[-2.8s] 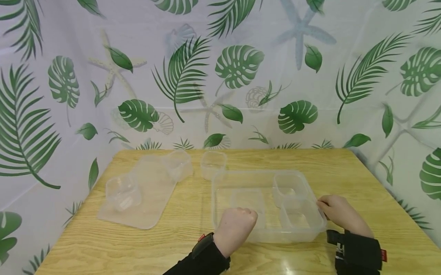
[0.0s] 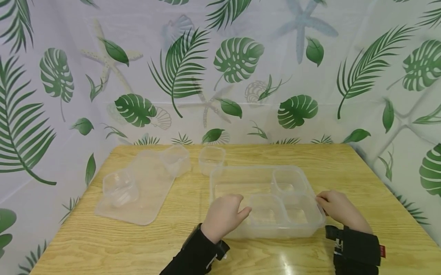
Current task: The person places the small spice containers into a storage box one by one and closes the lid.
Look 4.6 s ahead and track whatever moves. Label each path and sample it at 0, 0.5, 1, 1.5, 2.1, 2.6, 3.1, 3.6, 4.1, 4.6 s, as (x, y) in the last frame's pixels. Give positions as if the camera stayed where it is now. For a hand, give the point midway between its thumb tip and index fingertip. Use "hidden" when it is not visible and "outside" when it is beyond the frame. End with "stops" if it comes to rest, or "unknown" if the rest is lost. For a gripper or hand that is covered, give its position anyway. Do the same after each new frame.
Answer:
small clear plastic spice container: (176, 161) (176, 161) (176, 161) (177, 160) (173, 162) (217, 156) (231, 183) (232, 191) (234, 191) (241, 187)
left hand: (251, 203) (222, 178) (192, 164) (184, 165) (185, 165) (217, 166) (231, 186) (232, 192) (234, 186) (243, 182)

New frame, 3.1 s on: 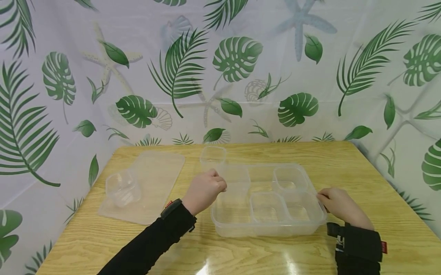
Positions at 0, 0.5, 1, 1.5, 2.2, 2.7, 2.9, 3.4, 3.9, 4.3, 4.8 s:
small clear plastic spice container: (232, 182) (233, 189) (235, 190) (242, 186) (259, 181) stops
small clear plastic spice container: (213, 159) (213, 159) (213, 159) (213, 159) (213, 159) (213, 159) (213, 159) (213, 159) (214, 159) (212, 158) (199, 153)
left hand: (231, 185) (233, 191) (234, 185) (243, 181) (257, 182) (258, 183) (257, 180) (228, 153) (215, 161) (215, 166) (210, 160)

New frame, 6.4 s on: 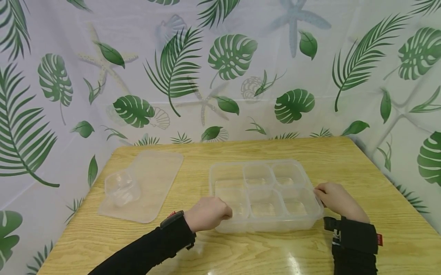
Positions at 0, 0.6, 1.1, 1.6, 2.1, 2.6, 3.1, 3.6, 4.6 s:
small clear plastic spice container: (123, 189) (123, 189) (123, 189) (123, 189) (121, 185) (125, 181) (181, 157) (218, 161) (225, 176)
left hand: (231, 208) (235, 211) (214, 181) (157, 176) (146, 183) (150, 180) (198, 162) (231, 169) (237, 180)

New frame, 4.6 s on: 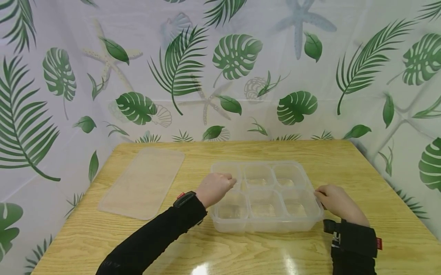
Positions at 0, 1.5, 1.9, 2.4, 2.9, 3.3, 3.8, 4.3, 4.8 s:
left hand: (238, 180) (236, 185) (236, 185) (239, 186) (218, 171) (218, 182) (220, 184) (220, 177) (203, 176)
right hand: (312, 190) (312, 190) (312, 190) (312, 191) (313, 190) (313, 191) (312, 190) (307, 169) (280, 173)

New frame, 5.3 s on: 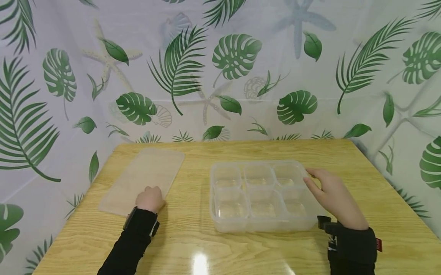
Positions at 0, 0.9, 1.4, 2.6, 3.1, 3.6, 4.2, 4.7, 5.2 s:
translucent storage box lid: (143, 182) (152, 171) (170, 153) (242, 185) (250, 196) (254, 183) (269, 163) (266, 170) (265, 184)
left hand: (173, 195) (167, 176) (167, 166) (196, 174) (203, 176) (204, 169) (214, 169) (216, 169) (220, 178)
right hand: (303, 170) (303, 171) (303, 170) (307, 160) (303, 166) (315, 164) (329, 160) (322, 165) (314, 179)

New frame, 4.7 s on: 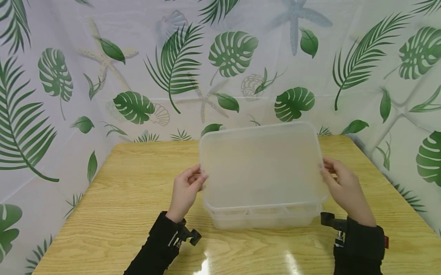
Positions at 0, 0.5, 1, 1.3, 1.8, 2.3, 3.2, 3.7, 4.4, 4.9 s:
translucent storage box lid: (263, 167) (262, 181) (262, 184) stops
left hand: (213, 167) (218, 176) (219, 179) (218, 180) (218, 179) (218, 179) (219, 179) (219, 175) (223, 166) (221, 168)
right hand: (319, 161) (311, 175) (310, 181) (308, 181) (308, 180) (309, 180) (309, 181) (310, 169) (295, 158) (294, 164)

